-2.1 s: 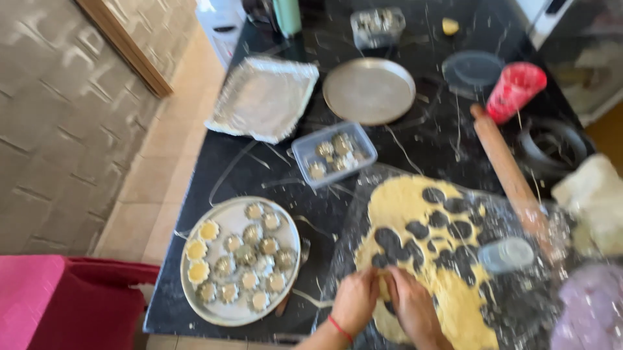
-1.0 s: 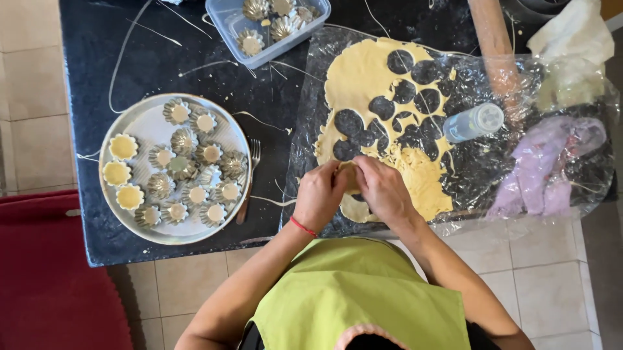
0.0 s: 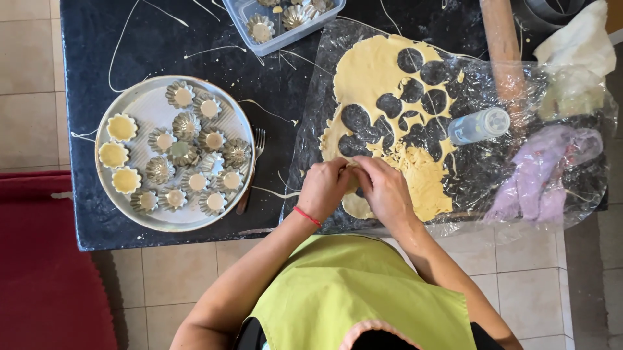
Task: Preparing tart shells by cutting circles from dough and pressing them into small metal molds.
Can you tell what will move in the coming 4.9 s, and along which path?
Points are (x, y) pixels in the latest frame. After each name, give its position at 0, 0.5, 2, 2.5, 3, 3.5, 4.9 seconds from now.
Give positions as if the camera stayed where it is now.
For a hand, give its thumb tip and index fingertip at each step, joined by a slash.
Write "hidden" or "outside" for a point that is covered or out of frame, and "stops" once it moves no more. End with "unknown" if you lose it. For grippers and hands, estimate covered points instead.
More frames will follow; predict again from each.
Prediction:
fluted metal tart mold lined with dough: (351, 174) (353, 175) (351, 176) (354, 178) (352, 180) (353, 179) (358, 192)
left hand: (350, 170)/(348, 170) (347, 168)/(350, 167) (344, 176)/(347, 171) (347, 177)/(349, 174) (354, 176)/(355, 179) (349, 171)/(351, 179) (355, 193)/(361, 191)
right hand: (353, 169)/(349, 162) (353, 171)/(351, 163) (359, 169)/(357, 165) (354, 174)/(353, 167) (356, 173)/(357, 170) (352, 172)/(353, 167) (374, 164)/(365, 177)

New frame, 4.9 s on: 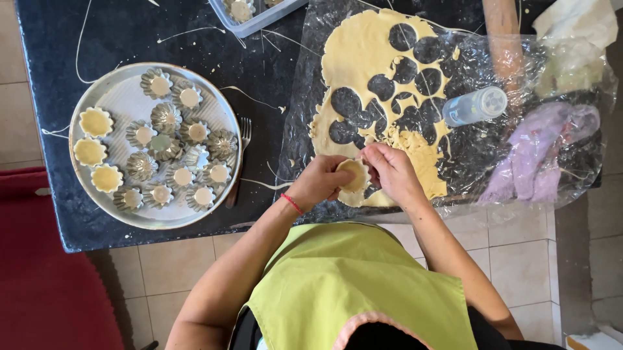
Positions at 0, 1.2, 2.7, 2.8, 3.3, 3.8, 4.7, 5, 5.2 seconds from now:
fluted metal tart mold lined with dough: (352, 176) (339, 150) (342, 149) (338, 148) (339, 146) (334, 141) (135, 97) (131, 100) (131, 100)
left hand: (349, 177)/(356, 175) (321, 138)/(335, 128) (321, 134)/(334, 127) (315, 135)/(328, 131) (316, 134)/(327, 134) (319, 129)/(325, 132) (131, 91)/(106, 78) (314, 136)/(320, 104) (400, 180)/(380, 136)
right hand: (368, 147)/(359, 160) (355, 148)/(354, 148) (361, 141)/(352, 142) (374, 134)/(360, 145) (361, 130)/(351, 134) (355, 142)/(356, 140) (449, 143)/(451, 146) (450, 142)/(455, 130) (470, 130)/(475, 116)

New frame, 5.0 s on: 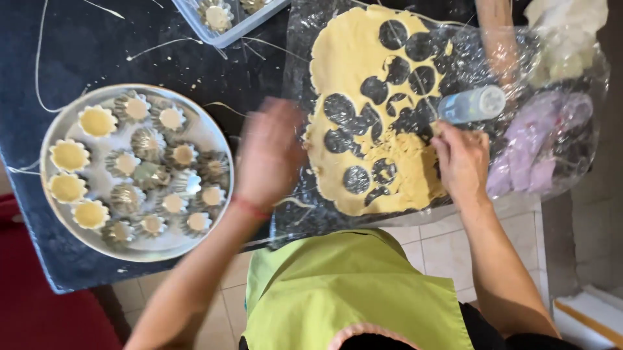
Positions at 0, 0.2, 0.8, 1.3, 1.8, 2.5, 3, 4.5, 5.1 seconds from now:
fluted metal tart mold: (132, 107) (132, 107) (132, 107) (132, 107) (132, 107) (132, 107) (132, 107) (76, 108) (320, 136)
clear blue plastic bottle: (471, 105) (466, 112) (436, 130) (333, 175) (371, 146) (324, 173) (396, 153) (461, 115) (461, 115)
round piece of yellow dough: hidden hidden hidden hidden hidden hidden (325, 170) (376, 155) (360, 160)
left hand: (296, 147)/(300, 115) (386, 182)/(362, 138) (327, 197)/(322, 169) (318, 189)/(317, 158) (329, 191)/(326, 171) (308, 195)/(307, 159) (317, 180)/(314, 168) (100, 84)/(97, 80) (297, 111)/(325, 113)
right hand: (431, 140)/(435, 128) (451, 130)/(455, 115) (438, 132)/(452, 110) (331, 183)/(331, 158) (372, 146)/(381, 122) (320, 184)/(313, 168) (390, 157)/(408, 137) (381, 151)/(377, 143) (365, 158)/(361, 148)

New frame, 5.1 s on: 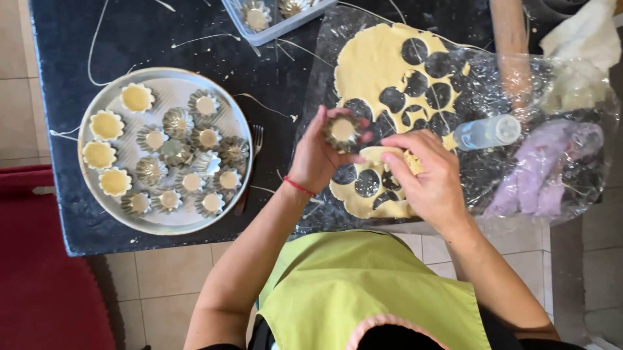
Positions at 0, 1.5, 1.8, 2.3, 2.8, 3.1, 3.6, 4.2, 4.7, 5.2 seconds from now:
fluted metal tart mold: (343, 131) (377, 168) (378, 171) (376, 162) (379, 157) (374, 149) (370, 142) (364, 144) (364, 146) (365, 150)
round piece of yellow dough: (380, 154) (378, 166) (377, 169) (376, 161) (378, 156) (373, 149) (369, 142) (363, 144) (364, 147) (364, 150)
left hand: (323, 107)/(349, 112) (367, 135)/(394, 144) (371, 140)/(392, 148) (369, 156)/(367, 148) (374, 150)/(372, 138) (362, 144)/(361, 138) (357, 137)/(352, 140) (359, 137)/(358, 136) (363, 140)/(364, 137) (360, 140)/(354, 142)
right hand: (385, 154)/(382, 143) (388, 152)/(379, 142) (387, 156)/(378, 147) (383, 149)/(380, 142) (385, 146)/(382, 147) (381, 141)/(378, 130) (376, 142)/(379, 120) (366, 137)/(364, 130) (370, 141)/(364, 136) (367, 138)/(364, 138)

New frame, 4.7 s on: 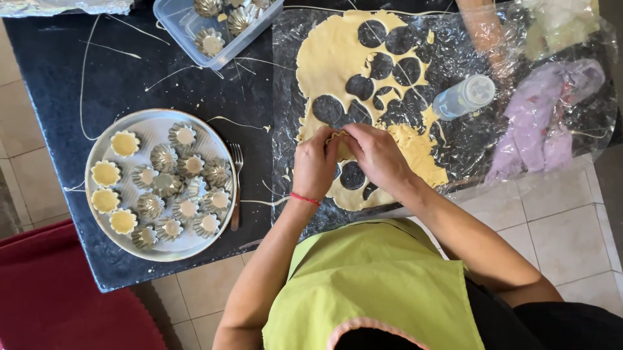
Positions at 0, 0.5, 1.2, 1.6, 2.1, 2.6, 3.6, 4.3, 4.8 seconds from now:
left hand: (338, 139)/(339, 136) (339, 139)/(335, 142) (333, 138)/(333, 135) (340, 134)/(339, 133) (343, 146)/(340, 138) (346, 142)/(346, 141) (339, 149)/(338, 149) stops
right hand: (345, 138)/(338, 134) (341, 136)/(340, 137) (348, 141)/(348, 141) (346, 141)/(342, 145) (346, 142)/(346, 142) (345, 142)/(343, 139) (349, 147)/(345, 145) stops

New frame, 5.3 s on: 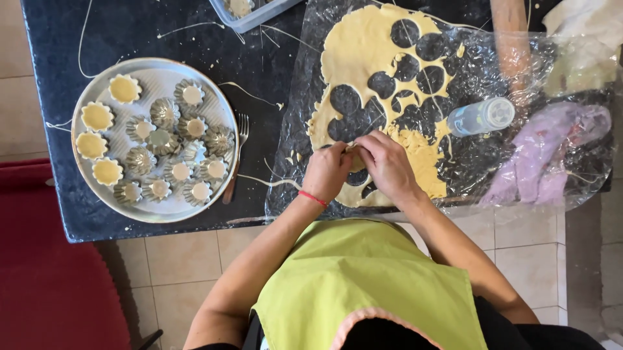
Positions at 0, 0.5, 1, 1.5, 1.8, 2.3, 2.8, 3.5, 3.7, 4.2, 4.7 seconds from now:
fluted metal tart mold: (354, 157) (352, 156) (348, 154) (344, 152) (346, 153) (345, 150) (351, 163) (343, 154) (341, 150) (347, 142) (343, 146)
round piece of yellow dough: (354, 157) (352, 156) (348, 153) (344, 151) (346, 152) (345, 150) (351, 163) (343, 154) (341, 150) (347, 142) (343, 146)
left hand: (348, 156)/(348, 153) (348, 151)/(349, 149) (346, 157)/(347, 149) (340, 156)/(345, 147) (343, 152)/(348, 146) (344, 143)/(347, 140) (355, 158)/(351, 160) (345, 146)/(353, 137) (338, 133)/(343, 130) (331, 129)/(335, 132) (322, 132)/(327, 136)
right hand: (357, 148)/(353, 144) (353, 150)/(353, 146) (353, 149)/(350, 144) (348, 150)/(348, 143) (349, 148)/(347, 144) (348, 150)/(345, 143) (361, 142)/(355, 151) (365, 149)/(361, 146) (364, 146)/(361, 157) (333, 155)/(358, 135) (351, 166)/(353, 131)

